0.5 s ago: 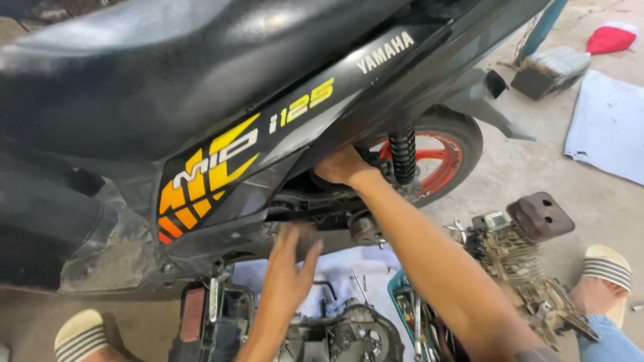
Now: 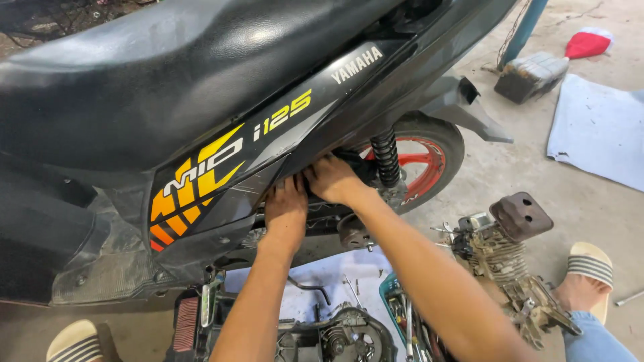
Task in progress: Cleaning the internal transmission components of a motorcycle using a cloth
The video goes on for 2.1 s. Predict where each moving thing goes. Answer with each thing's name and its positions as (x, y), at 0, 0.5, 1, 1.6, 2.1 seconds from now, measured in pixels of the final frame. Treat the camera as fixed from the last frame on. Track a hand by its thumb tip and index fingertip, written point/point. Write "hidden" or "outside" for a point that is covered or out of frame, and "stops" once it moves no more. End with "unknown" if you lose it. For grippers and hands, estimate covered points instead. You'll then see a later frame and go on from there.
black cleaning cloth: (354, 166) (328, 185) (413, 193) (360, 222) (358, 219)
left hand: (295, 203)/(295, 174) (301, 201)/(300, 172) (299, 217)/(300, 169) stops
right hand: (306, 171)/(311, 169) (303, 164)/(311, 164) (430, 191)/(426, 195) (371, 194)/(375, 195) (370, 191)/(372, 195)

